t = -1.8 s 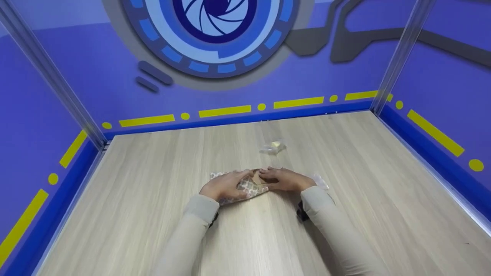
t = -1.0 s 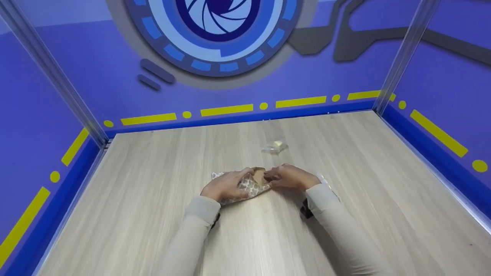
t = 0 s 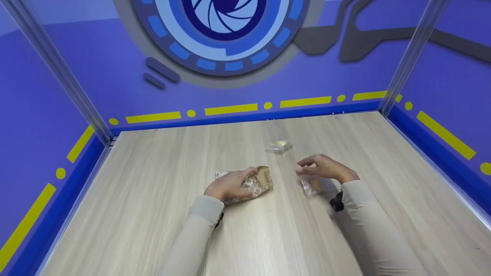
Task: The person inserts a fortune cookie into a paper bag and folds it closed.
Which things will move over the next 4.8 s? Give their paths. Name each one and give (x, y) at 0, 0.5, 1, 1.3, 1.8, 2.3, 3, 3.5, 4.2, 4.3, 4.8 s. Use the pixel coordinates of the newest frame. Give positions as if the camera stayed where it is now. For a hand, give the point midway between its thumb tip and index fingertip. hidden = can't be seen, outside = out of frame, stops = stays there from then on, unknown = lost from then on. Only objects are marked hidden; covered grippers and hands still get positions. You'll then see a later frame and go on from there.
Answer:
fortune cookie in clear wrapper: (315, 185) (315, 185) (316, 184) (314, 184) (311, 181) (309, 178) (305, 171) (303, 165) (292, 163) (289, 163) (282, 167)
right hand: (302, 170) (316, 173) (323, 179) (324, 182) (323, 181) (320, 177) (315, 165) (313, 157) (303, 156) (301, 156) (293, 161)

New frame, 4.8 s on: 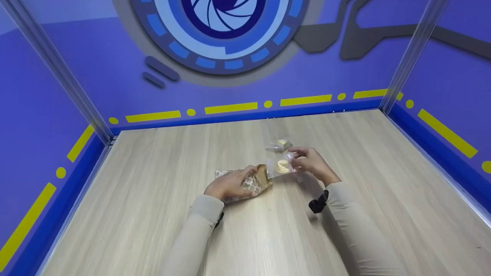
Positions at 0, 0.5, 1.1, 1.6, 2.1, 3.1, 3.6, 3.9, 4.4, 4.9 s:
fortune cookie in clear wrapper: (282, 166) (276, 169) (272, 174) (269, 176) (266, 177) (262, 174) (263, 172) (263, 172) hidden hidden
right hand: (293, 160) (288, 162) (284, 166) (279, 168) (276, 170) (269, 173) (265, 175) (266, 175) (271, 166) (270, 167)

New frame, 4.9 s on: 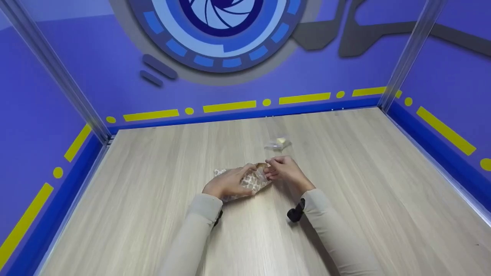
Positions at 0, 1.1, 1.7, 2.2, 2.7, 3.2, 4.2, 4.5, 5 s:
right hand: (269, 166) (261, 169) (261, 165) (272, 160) (289, 149) (294, 146) (286, 146) (284, 150) (285, 152)

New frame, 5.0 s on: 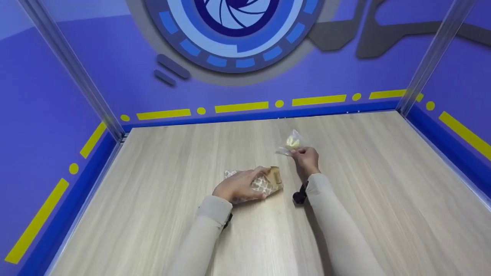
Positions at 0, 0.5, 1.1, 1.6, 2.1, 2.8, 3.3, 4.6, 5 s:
fortune cookie in clear wrapper: (292, 143) (298, 142) (293, 145) (290, 150) (290, 154) (288, 161) (284, 169) (280, 175) (276, 176)
right hand: (297, 156) (301, 155) (302, 156) (301, 151) (302, 149) (297, 155) (295, 163) (292, 169) (287, 170)

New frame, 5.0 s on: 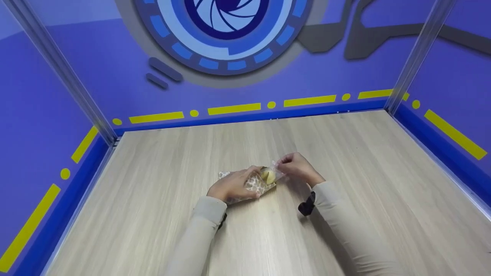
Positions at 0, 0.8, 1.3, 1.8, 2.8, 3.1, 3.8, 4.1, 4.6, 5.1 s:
left hand: (264, 185) (264, 184) (263, 185) (263, 184) (263, 182) (262, 183) (263, 184) (264, 183) (266, 184) (261, 174)
right hand: (280, 170) (278, 171) (279, 170) (272, 173) (267, 173) (268, 169) (272, 158) (263, 162) (262, 163) (271, 160)

